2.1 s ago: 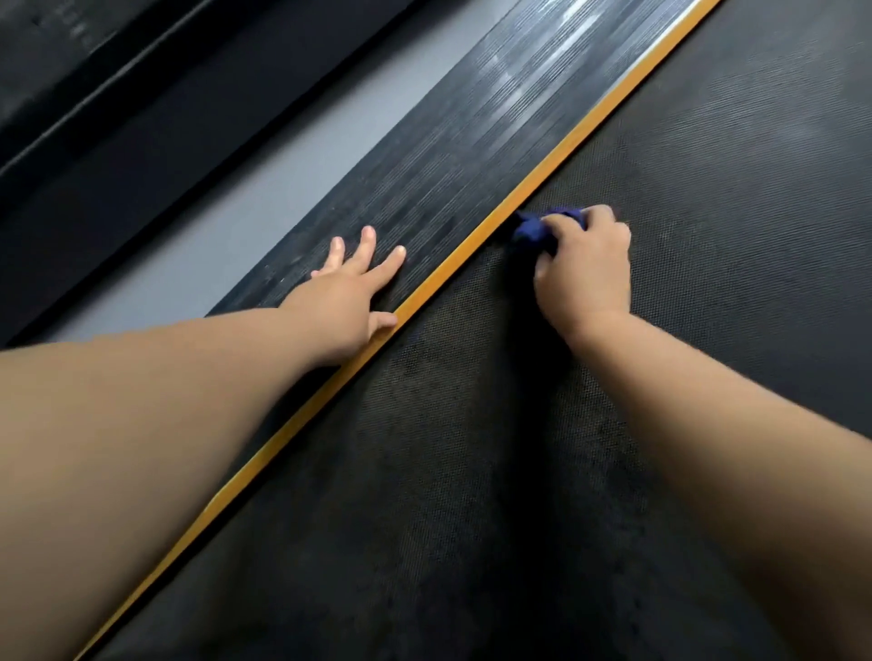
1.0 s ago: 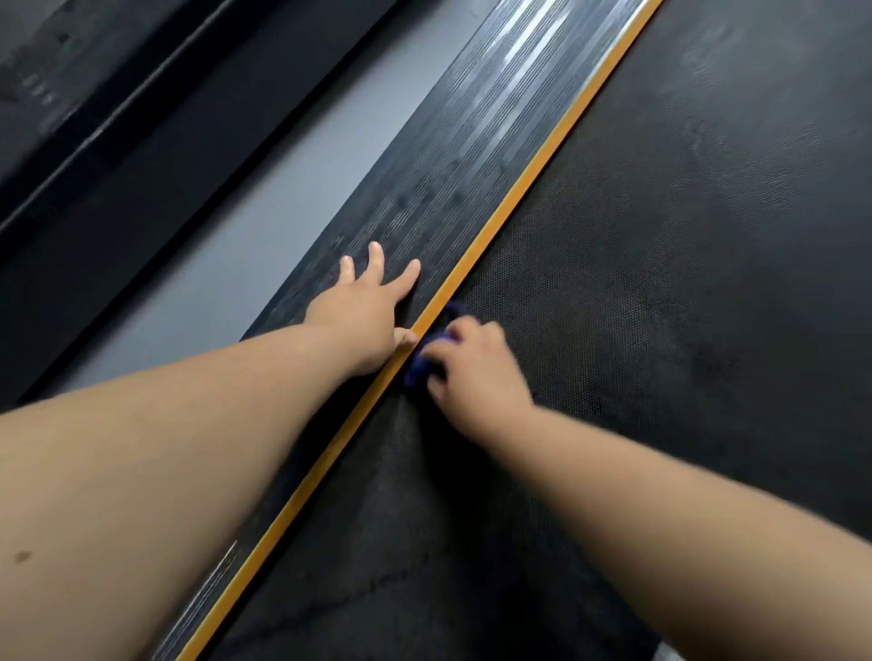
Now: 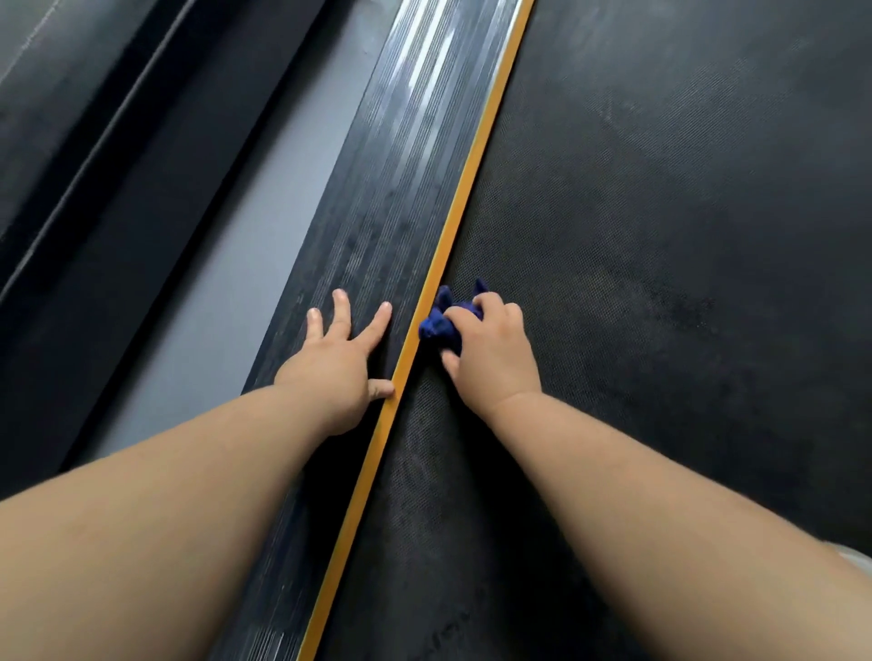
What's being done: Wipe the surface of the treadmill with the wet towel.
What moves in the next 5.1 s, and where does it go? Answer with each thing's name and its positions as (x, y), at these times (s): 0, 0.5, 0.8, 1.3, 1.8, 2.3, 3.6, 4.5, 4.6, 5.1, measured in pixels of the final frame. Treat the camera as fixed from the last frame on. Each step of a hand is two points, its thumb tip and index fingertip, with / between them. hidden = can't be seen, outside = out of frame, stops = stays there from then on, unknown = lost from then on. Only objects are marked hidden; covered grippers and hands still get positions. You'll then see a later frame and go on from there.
blue towel: (447, 320) (471, 298) (439, 420) (437, 433) (463, 437) (520, 421) (565, 484) (716, 410) (666, 462) (657, 352)
left hand: (393, 378)/(385, 297) (393, 374)/(387, 293) (394, 376)/(385, 296) (395, 376)/(386, 294) (418, 367)/(428, 310) (474, 417)/(485, 316) (475, 422)/(486, 317) (535, 436)/(593, 354) stops
right hand: (441, 342)/(448, 311) (489, 303)/(480, 285) (450, 449)/(443, 425) (454, 457)/(442, 435) (478, 465)/(467, 439) (534, 447)/(532, 419) (593, 513)/(578, 479) (727, 440)/(744, 404) (679, 495)/(675, 459) (673, 364)/(664, 337)

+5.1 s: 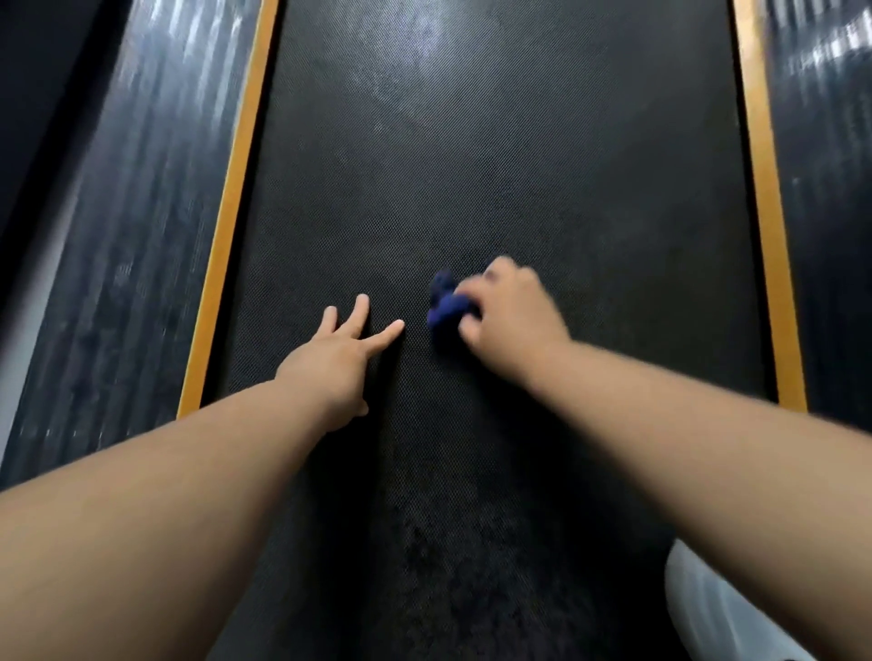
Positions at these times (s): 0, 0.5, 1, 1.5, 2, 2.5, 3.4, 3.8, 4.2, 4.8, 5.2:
blue towel: (451, 301) (511, 385) (551, 414) (522, 449) (549, 465) (586, 447) (658, 384) (723, 430) (702, 482) (732, 531) (712, 439)
left hand: (357, 407)/(400, 317) (374, 402)/(403, 315) (456, 405)/(472, 313) (457, 410)/(481, 310) (485, 413)/(508, 291) (482, 415)/(512, 295) (502, 435)/(536, 322) (508, 436)/(546, 330) (519, 478)/(568, 379) (522, 477)/(570, 374) (519, 474)/(564, 378)
right hand: (463, 309)/(457, 287) (528, 405)/(519, 380) (574, 420)/(559, 390) (529, 480)/(525, 459) (578, 496)/(555, 490) (608, 461)/(587, 448) (687, 393)/(659, 339) (754, 443)/(727, 412) (720, 509)/(696, 468) (747, 558)/(739, 521) (730, 471)/(724, 438)

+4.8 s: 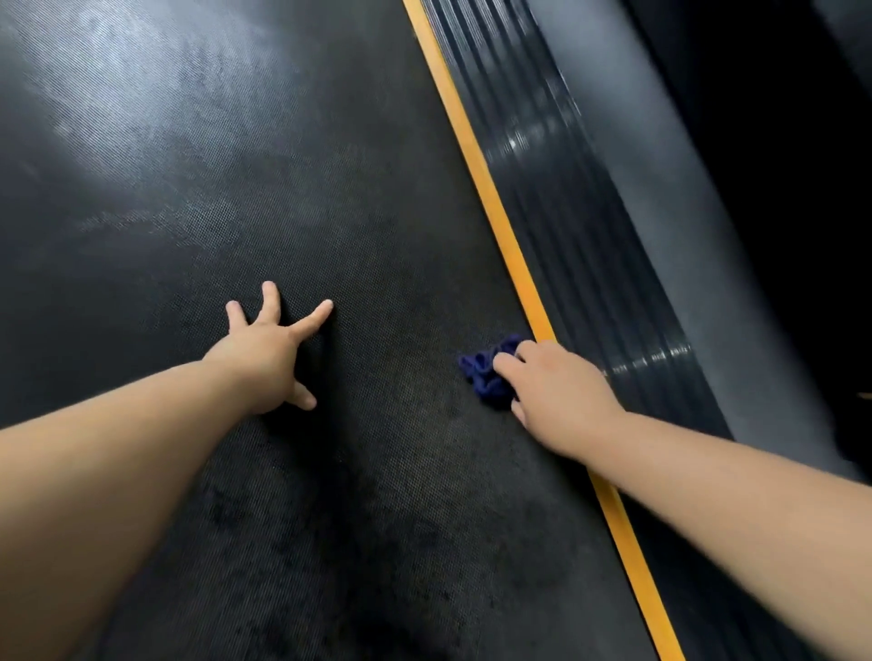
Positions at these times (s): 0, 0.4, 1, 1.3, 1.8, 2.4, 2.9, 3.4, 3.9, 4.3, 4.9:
blue towel: (490, 372) (461, 305) (478, 346) (538, 405) (546, 418) (487, 345) (476, 399) (440, 333) (443, 366) (386, 326) (382, 414)
left hand: (315, 404)/(329, 297) (312, 402)/(325, 302) (314, 397)/(331, 301) (540, 457)/(548, 369) (516, 441)/(532, 413) (477, 374)/(471, 346) (447, 414)/(454, 368) (416, 338)/(413, 317) (418, 390)/(421, 360) (365, 342)/(365, 309) (357, 431)/(358, 405)
right hand: (506, 388)/(495, 362) (482, 325)/(472, 300) (496, 369)/(488, 345) (598, 403)/(579, 359) (602, 412)/(598, 361) (601, 409)/(597, 358) (566, 398)/(558, 346) (551, 392)/(541, 342) (545, 393)/(529, 348) (490, 393)/(475, 350) (472, 377)/(460, 334)

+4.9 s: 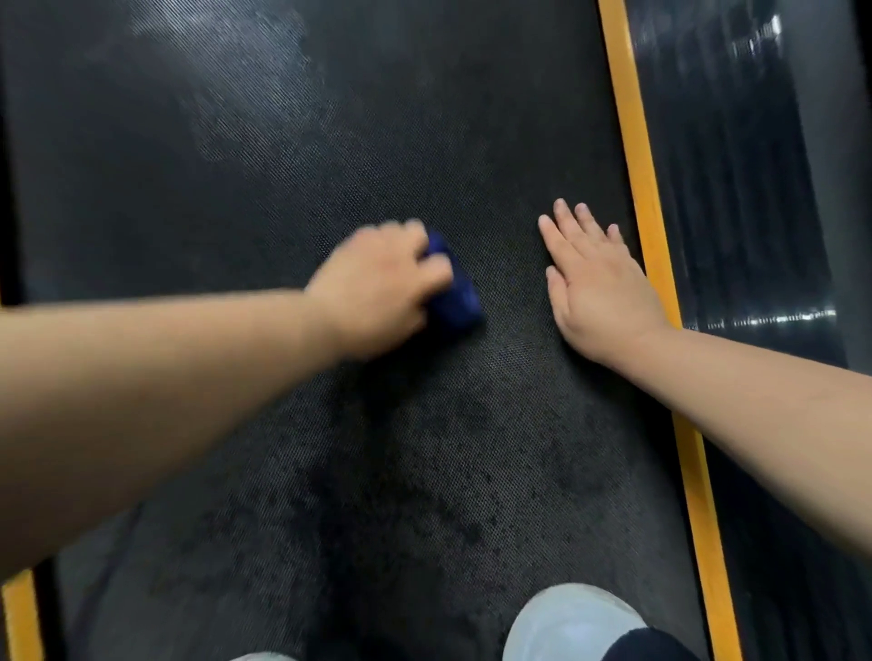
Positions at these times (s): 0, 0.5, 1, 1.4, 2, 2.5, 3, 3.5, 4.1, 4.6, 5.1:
blue towel: (450, 286) (407, 342) (389, 333) (334, 360) (291, 398) (251, 367) (203, 326) (174, 333) (131, 269) (88, 279) (47, 243)
left hand: (422, 298)/(423, 273) (371, 351)/(379, 332) (354, 356)/(367, 319) (208, 380)/(173, 324) (201, 460)/(105, 387) (178, 447)/(62, 379) (155, 449)/(12, 405) (131, 460)/outside (127, 485)/outside (107, 500)/outside (106, 500)/outside
right hand: (552, 265)/(546, 216) (523, 257)/(520, 206) (460, 264)/(446, 219) (350, 384)/(319, 341) (313, 411)/(285, 386) (271, 368)/(240, 354) (210, 325)/(198, 303) (193, 331)/(157, 313) (152, 274)/(122, 236) (106, 277)/(81, 243) (64, 249)/(42, 220)

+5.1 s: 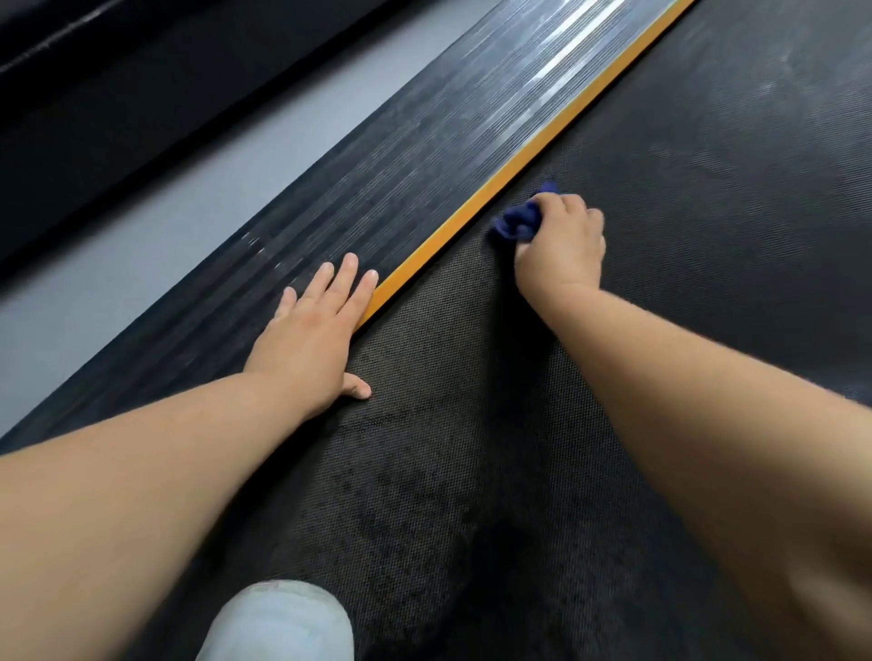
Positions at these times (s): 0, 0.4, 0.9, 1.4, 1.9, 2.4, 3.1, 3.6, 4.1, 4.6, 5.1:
blue towel: (522, 218) (510, 209) (464, 246) (499, 210) (454, 264) (393, 311) (467, 252) (400, 301) (448, 255) (519, 226) (394, 317)
left hand: (378, 392)/(371, 263) (375, 391)/(368, 261) (376, 392)/(371, 256) (377, 391)/(374, 256) (332, 348)/(329, 286) (307, 363)/(310, 307) (303, 368)/(315, 302) (292, 375)/(314, 300) (291, 368)/(323, 300) stops
right hand: (529, 232)/(534, 205) (515, 224)/(521, 201) (446, 275)/(462, 243) (486, 229)/(513, 200) (474, 276)/(459, 257) (407, 335)/(403, 313) (472, 270)/(496, 244) (420, 326)/(419, 307) (447, 280)/(459, 251) (531, 244)/(539, 228) (416, 348)/(409, 335)

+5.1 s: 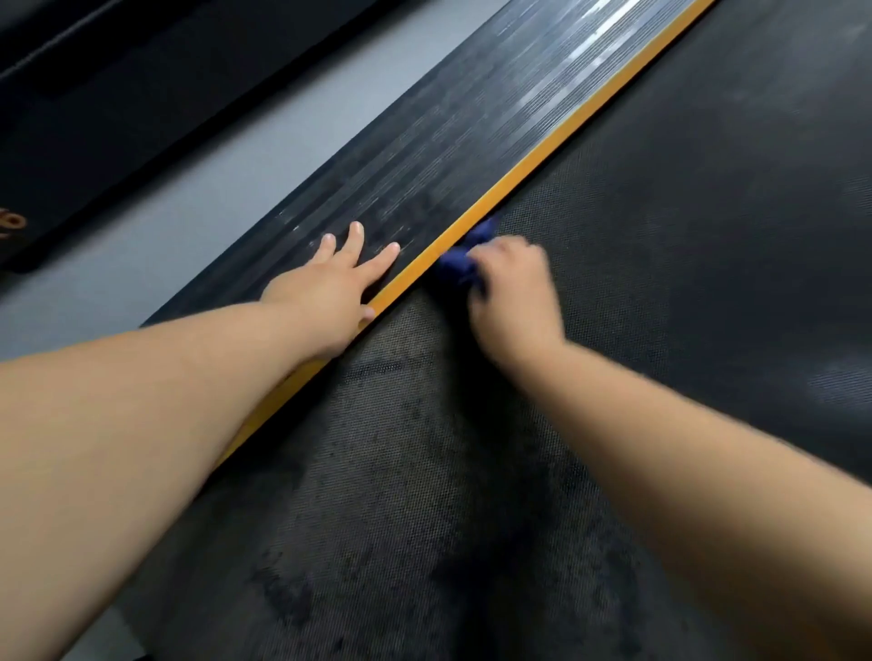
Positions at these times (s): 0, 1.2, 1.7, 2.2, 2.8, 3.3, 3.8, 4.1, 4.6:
blue towel: (465, 258) (560, 343) (522, 357) (499, 328) (460, 289) (510, 460) (667, 590) (583, 525) (658, 543)
left hand: (372, 300)/(395, 235) (521, 354)/(539, 338) (491, 367)/(512, 348) (468, 332)/(487, 313) (432, 309)/(447, 292) (481, 472)/(495, 447) (636, 611)/(635, 583) (541, 486)/(562, 450) (494, 491)/(555, 401)
right hand: (485, 287)/(476, 276) (759, 458)/(784, 407) (635, 523)/(676, 483) (598, 523)/(658, 500) (586, 519)/(649, 501) (591, 532)/(645, 500) (714, 650)/(739, 607) (567, 535)/(593, 493) (648, 551)/(666, 534)

